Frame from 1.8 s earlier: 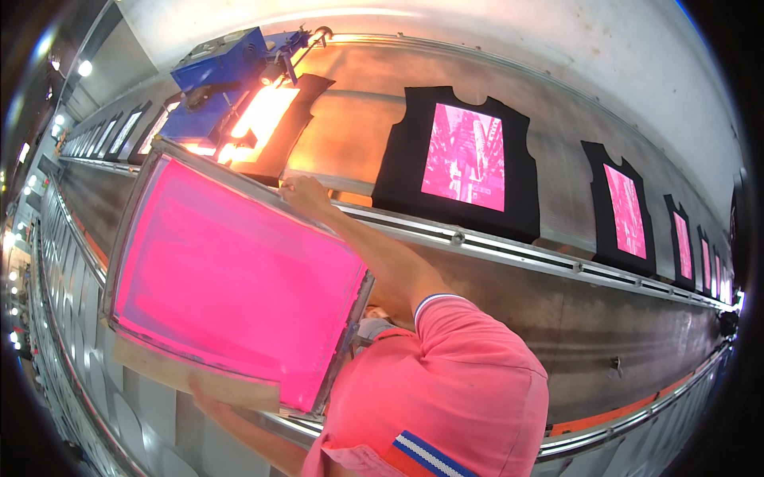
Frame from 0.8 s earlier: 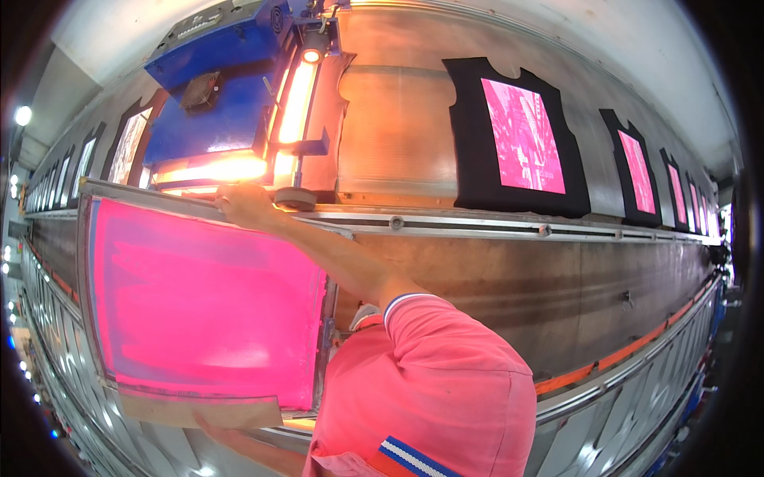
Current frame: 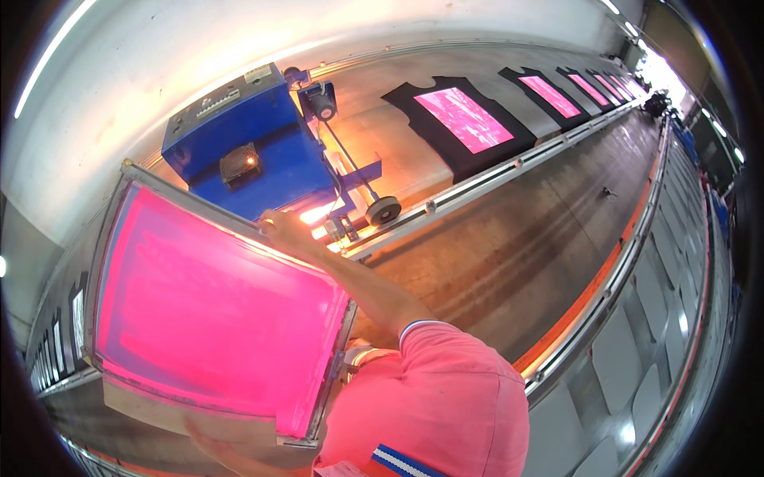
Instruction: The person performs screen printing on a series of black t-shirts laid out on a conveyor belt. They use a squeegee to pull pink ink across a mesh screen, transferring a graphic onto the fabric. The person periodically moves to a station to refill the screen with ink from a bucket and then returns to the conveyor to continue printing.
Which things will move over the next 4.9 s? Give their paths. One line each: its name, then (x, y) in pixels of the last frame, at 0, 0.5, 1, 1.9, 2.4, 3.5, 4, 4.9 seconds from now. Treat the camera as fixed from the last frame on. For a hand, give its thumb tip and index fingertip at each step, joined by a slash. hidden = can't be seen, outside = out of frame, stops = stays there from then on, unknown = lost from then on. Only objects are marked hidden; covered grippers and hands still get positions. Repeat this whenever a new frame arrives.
metal-framed printing screen with pink ink: (217, 310) (196, 298) (206, 283) (192, 296) (183, 310) (170, 318) (170, 317) (218, 236)
wooden squeegee: (189, 420) (149, 385) (138, 355) (129, 358) (132, 377) (126, 385) (125, 381) (152, 289)
left hand: (191, 425)/(195, 417) (151, 381)/(160, 375) (141, 355)/(152, 347) (122, 360)/(134, 351) (127, 379)/(135, 370) (121, 387)/(130, 379) (120, 383)/(129, 375) (149, 286)/(157, 281)
right hand: (262, 224)/(264, 225) (231, 230)/(236, 230) (255, 249)/(262, 246) (245, 268)/(254, 264) (215, 275)/(223, 272) (197, 281)/(204, 276) (195, 277)/(202, 270) (278, 187)/(277, 185)

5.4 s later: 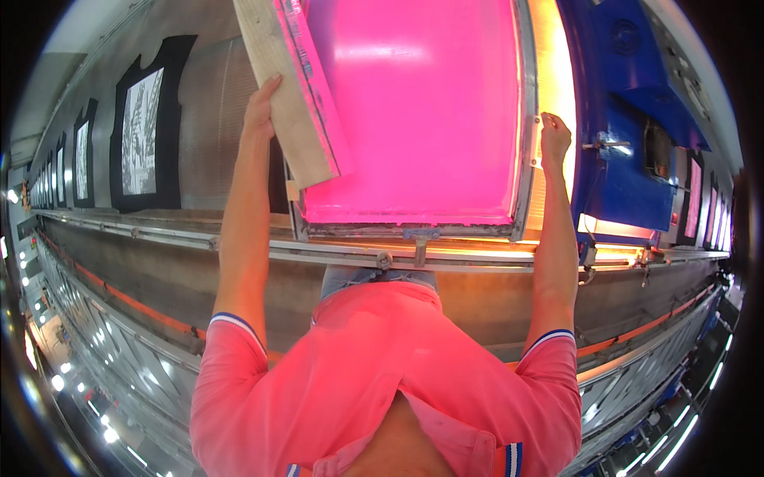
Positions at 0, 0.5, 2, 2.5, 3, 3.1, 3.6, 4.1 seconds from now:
metal-framed printing screen with pink ink: (412, 95) (396, 116) stops
wooden squeegee: (286, 83) (294, 98) (390, 137) (406, 20) (398, 73) (398, 108) (386, 230) (398, 98)
left hand: (275, 78)/(288, 77) (295, 90)/(297, 92) (376, 135)/(380, 134) (345, 19)/(344, 12) (330, 73)/(340, 62) (326, 110)/(337, 96) (320, 229)/(329, 213) (324, 98)/(332, 93)
right hand: (544, 114)/(543, 114) (525, 126)/(522, 127) (481, 122)/(476, 114) (472, 33)/(468, 26) (476, 83)/(465, 73) (475, 121)/(464, 108) (454, 237)/(449, 223) (476, 110)/(461, 100)

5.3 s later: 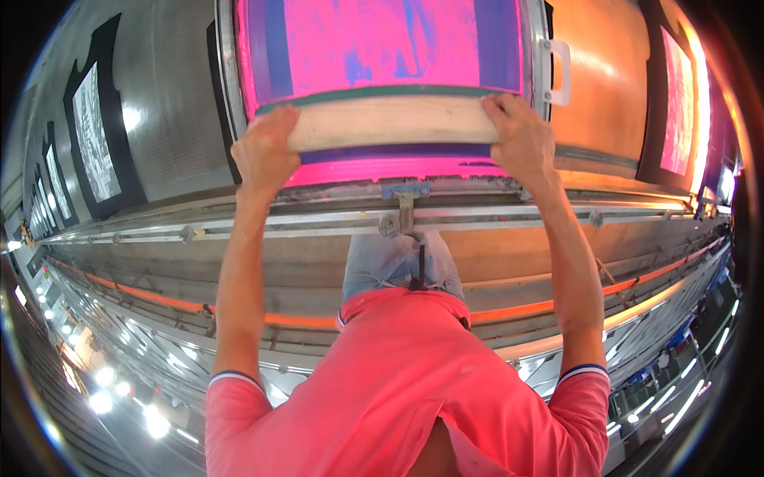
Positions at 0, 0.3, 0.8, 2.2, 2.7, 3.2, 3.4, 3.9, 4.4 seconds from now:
metal-framed printing screen with pink ink: (384, 30) (384, 30) (384, 30) (390, 27) (380, 19) (346, 20) (263, 41) (139, 84) (125, 107)
wooden squeegee: (392, 122) (392, 170) (395, 137) outside (386, 151) (349, 193) (271, 200) (141, 200) (120, 208)
left hand: (280, 141)/(297, 109) (294, 187)/(304, 166) (367, 145)/(368, 136) outside (356, 157)/(365, 129) (333, 199)/(332, 175) (261, 204)/(259, 183) (130, 208)/(128, 196) (111, 215)/(111, 206)
right hand: (505, 131)/(491, 100) (489, 185)/(482, 160) (561, 59)/(569, 47) (577, 60)/(572, 56) (567, 33)/(561, 39) (584, 25)/(587, 25) outside (166, 54)/(176, 46) (139, 102)/(147, 95)

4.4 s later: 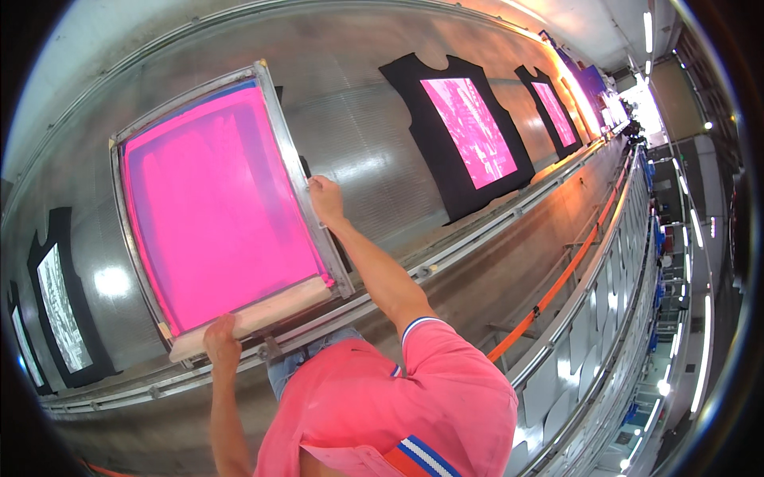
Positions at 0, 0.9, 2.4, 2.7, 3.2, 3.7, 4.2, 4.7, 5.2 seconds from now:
metal-framed printing screen with pink ink: (221, 209) (225, 217) (225, 227) stops
wooden squeegee: (251, 318) (249, 320) (219, 238) (252, 315) (238, 285) (195, 129) (203, 192) (253, 310) (249, 307)
left hand: (228, 334)/(232, 319) (229, 329)/(232, 315) (170, 268)/(172, 249) (204, 342)/(203, 324) (180, 310)/(185, 297) (141, 157)/(150, 146) (153, 221)/(159, 204) (200, 339)/(199, 318) (230, 318)/(228, 310)
right hand: (312, 180)/(312, 178) (312, 181)/(311, 181) (291, 208)/(279, 201) (320, 290)/(306, 281) (310, 255)/(296, 251) (259, 101)/(248, 101) (274, 166)/(260, 158) (320, 287)/(304, 275) (295, 280)/(290, 249)

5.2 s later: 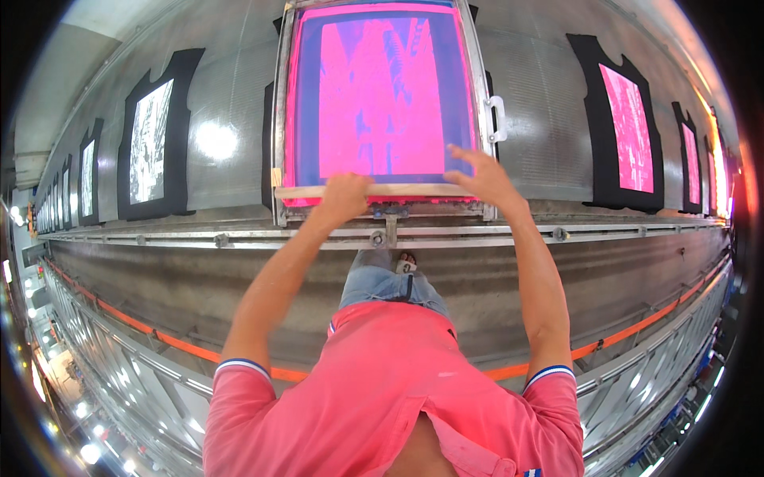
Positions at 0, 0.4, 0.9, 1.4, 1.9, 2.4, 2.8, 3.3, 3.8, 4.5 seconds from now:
metal-framed printing screen with pink ink: (380, 95) (380, 95) (381, 95) (384, 88) (384, 93) (374, 97) (281, 101) (180, 129) (167, 149) (166, 146)
wooden squeegee: (382, 191) (384, 181) (377, 58) outside (381, 85) (374, 215) (292, 215) (176, 205) (157, 213) (156, 205)
left hand: (356, 193)/(357, 185) (360, 184)/(364, 177) (340, 65)/(347, 58) outside (362, 88)/(370, 80) (360, 227)/(362, 199) (282, 218)/(283, 207) (172, 213)/(172, 208) (154, 218)/(154, 214) (151, 206)/(156, 203)
right hand: (451, 178)/(455, 148) (501, 113)/(512, 105) (504, 122)/(500, 118) (511, 117)/(509, 114) (506, 101)/(506, 103) (508, 90)/(508, 92) (459, 59)/(468, 58) (253, 98)/(258, 96) (224, 122)/(227, 119) (193, 132)/(198, 127)

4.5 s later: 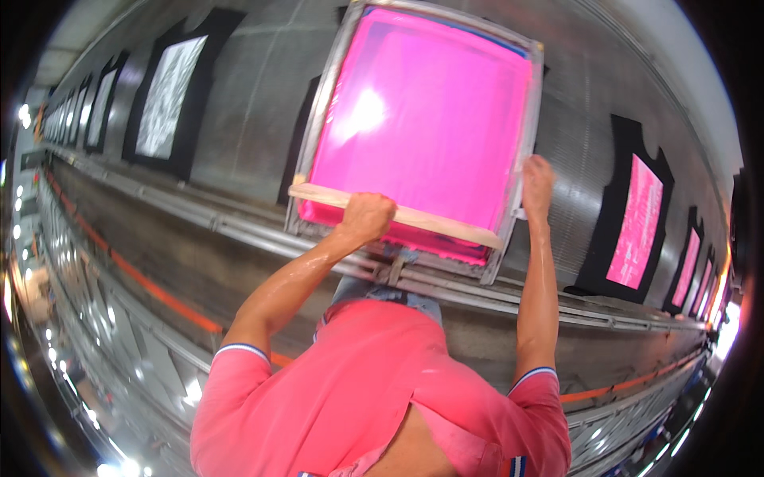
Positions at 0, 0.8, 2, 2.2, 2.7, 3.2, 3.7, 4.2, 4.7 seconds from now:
metal-framed printing screen with pink ink: (420, 129) (427, 133) (427, 133) (427, 133) (427, 133) (427, 133) (427, 133) (427, 133) (440, 133)
wooden squeegee: (394, 215) (452, 48) (412, 196) (443, 73) (447, 48) (411, 166) (395, 236) (402, 219) (413, 145)
left hand: (383, 213)/(389, 210) (376, 33)/(389, 29) (325, 172)/(342, 163) (366, 55)/(375, 52) (372, 32)/(387, 27) (330, 150)/(350, 135) (316, 220)/(333, 205) (385, 213)/(385, 210) (373, 132)/(375, 119)
right hand: (525, 171)/(525, 165) (523, 78)/(517, 69) (496, 223)/(485, 209) (521, 103)/(512, 94) (523, 77)/(513, 67) (494, 197)/(485, 176) (461, 265)/(462, 242) (540, 208)/(550, 199) (531, 190)/(532, 183)

